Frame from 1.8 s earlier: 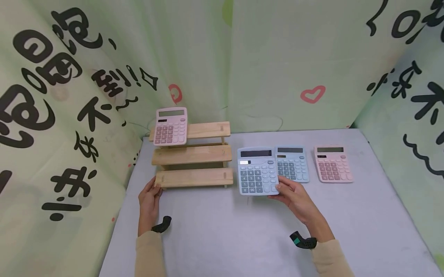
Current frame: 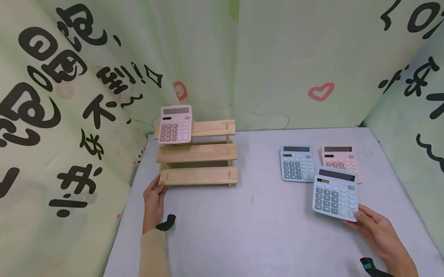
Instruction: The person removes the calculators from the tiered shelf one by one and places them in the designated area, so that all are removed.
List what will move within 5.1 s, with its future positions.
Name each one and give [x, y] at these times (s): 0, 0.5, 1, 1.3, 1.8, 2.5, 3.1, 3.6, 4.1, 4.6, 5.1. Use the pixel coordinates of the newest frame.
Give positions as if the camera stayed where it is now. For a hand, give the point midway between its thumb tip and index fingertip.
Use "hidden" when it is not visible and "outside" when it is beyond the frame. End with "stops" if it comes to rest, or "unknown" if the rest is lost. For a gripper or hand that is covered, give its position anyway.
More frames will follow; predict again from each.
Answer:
light blue calculator: [336, 194] [351, 201] [354, 208] stops
right hand: [354, 205] [370, 211] [373, 213] [372, 214] [377, 217] [379, 222] [380, 222] [377, 207] [341, 185] [300, 165] [253, 155]

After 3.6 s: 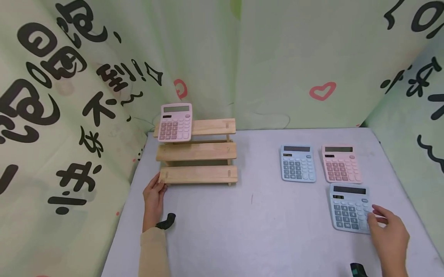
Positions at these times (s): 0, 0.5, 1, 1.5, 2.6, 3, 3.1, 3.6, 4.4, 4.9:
pink calculator: [176, 122] [176, 122] [176, 122] [176, 122] [176, 122] [176, 122] [176, 123] [176, 126] [177, 127] [177, 132]
right hand: [376, 208] [341, 185] [300, 164] [253, 155] [197, 141] [192, 138] [191, 138] [190, 143] [194, 138] [195, 139]

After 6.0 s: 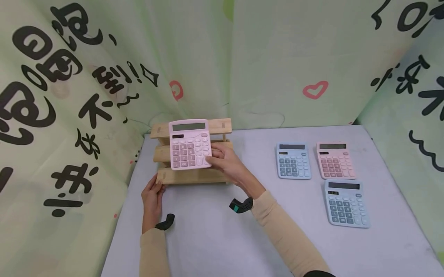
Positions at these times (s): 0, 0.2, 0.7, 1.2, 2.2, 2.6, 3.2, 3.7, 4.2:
pink calculator: [190, 144] [197, 144] [220, 152] [248, 166] [295, 199] [297, 203] [298, 203] [297, 204] hidden
right hand: [212, 150] [219, 150] [240, 159] [268, 173] [312, 207] [315, 210] [317, 212] [319, 213] unknown

